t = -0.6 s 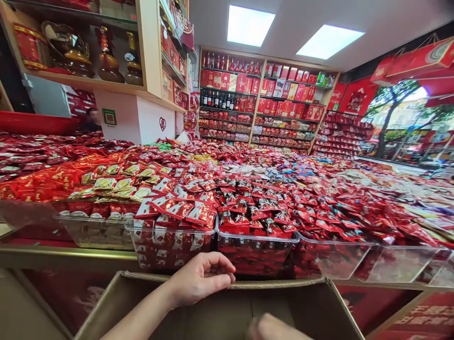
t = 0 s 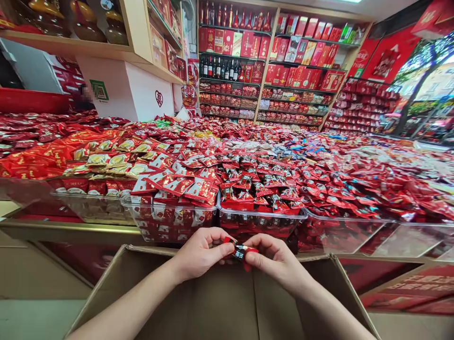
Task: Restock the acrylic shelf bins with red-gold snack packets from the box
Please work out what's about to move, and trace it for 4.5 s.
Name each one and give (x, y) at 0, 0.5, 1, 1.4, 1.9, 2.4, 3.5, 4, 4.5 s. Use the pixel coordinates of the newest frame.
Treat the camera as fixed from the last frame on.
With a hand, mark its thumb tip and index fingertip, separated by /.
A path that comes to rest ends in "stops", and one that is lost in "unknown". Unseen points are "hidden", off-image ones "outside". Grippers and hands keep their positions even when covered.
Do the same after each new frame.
red and black candy packet: (239, 252) (240, 253) (239, 252) (243, 247) (267, 153) (233, 162) hidden hidden hidden
left hand: (237, 246)/(236, 249) (238, 258)/(243, 234) (238, 253)/(241, 228) (237, 257)/(239, 226) (232, 252)/(241, 249) (235, 261)/(239, 252) (235, 253)/(237, 248) (227, 236)/(237, 243) (237, 256)/(240, 232)
right hand: (245, 259)/(245, 255) (253, 251)/(248, 249) (244, 262)/(249, 246) (241, 265)/(244, 248) (267, 158)/(266, 149) (235, 164)/(230, 159) unknown

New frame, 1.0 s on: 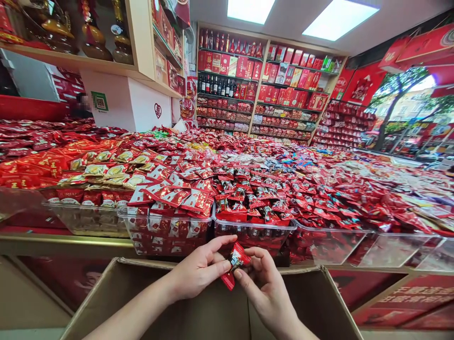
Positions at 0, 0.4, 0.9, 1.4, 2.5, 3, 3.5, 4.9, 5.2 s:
red and black candy packet: (234, 263) (238, 258) (260, 168) (229, 174) hidden hidden hidden hidden hidden
left hand: (233, 264)/(236, 239) (232, 268)/(234, 237) (228, 263)/(236, 260) (230, 272)/(234, 263) (230, 264)/(232, 259) (223, 247)/(232, 254) (232, 267)/(235, 243) (229, 259)/(230, 244) (223, 244)/(228, 239)
right hand: (238, 273)/(243, 257) (236, 277)/(239, 259) (260, 172)/(259, 164) (230, 177)/(226, 172) unknown

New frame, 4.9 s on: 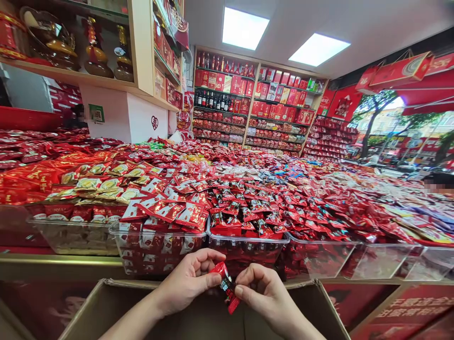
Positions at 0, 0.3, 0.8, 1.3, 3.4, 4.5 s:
red and black candy packet: (226, 285) (233, 271) (227, 280) (237, 245) hidden hidden
left hand: (225, 277)/(225, 261) (219, 261)/(223, 255) (226, 270)/(225, 259) (216, 255)/(223, 265) (215, 263)/(226, 274) (219, 280)/(217, 281)
right hand: (235, 289)/(242, 292) (242, 276)/(247, 281) (234, 312)/(231, 291) (252, 257)/(247, 256) unknown

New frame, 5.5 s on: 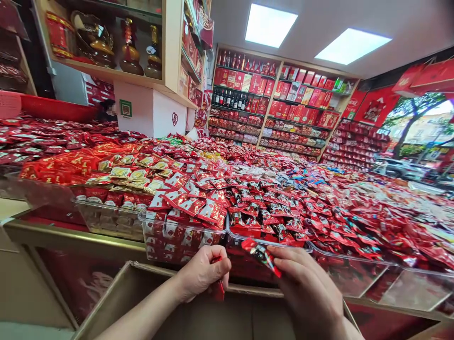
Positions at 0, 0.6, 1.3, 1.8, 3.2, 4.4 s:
red and black candy packet: (261, 255) (243, 175) hidden hidden hidden hidden
red and black candy packet: (219, 281) (223, 281) (233, 263) (239, 269) (248, 262) hidden
left hand: (232, 260)/(224, 270) (233, 272)/(229, 273) (238, 261)/(235, 259) (239, 254)/(242, 263) (233, 255)/(232, 255) (242, 269)/(241, 269)
right hand: (277, 267)/(272, 262) (245, 176)/(246, 178) (257, 205)/(251, 205) (251, 272)/(250, 280) (259, 271)/(259, 267) outside

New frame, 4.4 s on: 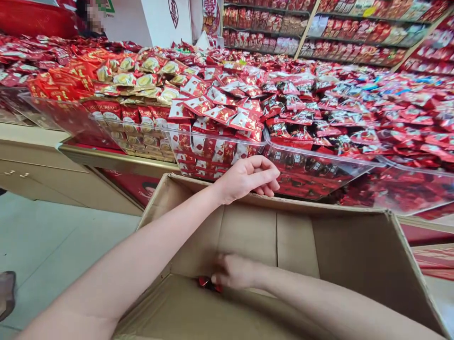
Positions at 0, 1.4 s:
red and black candy packet: (210, 283) (297, 214)
left hand: (281, 176)/(276, 179) (300, 201)/(290, 198)
right hand: (215, 289)/(210, 277) (308, 208)/(282, 203)

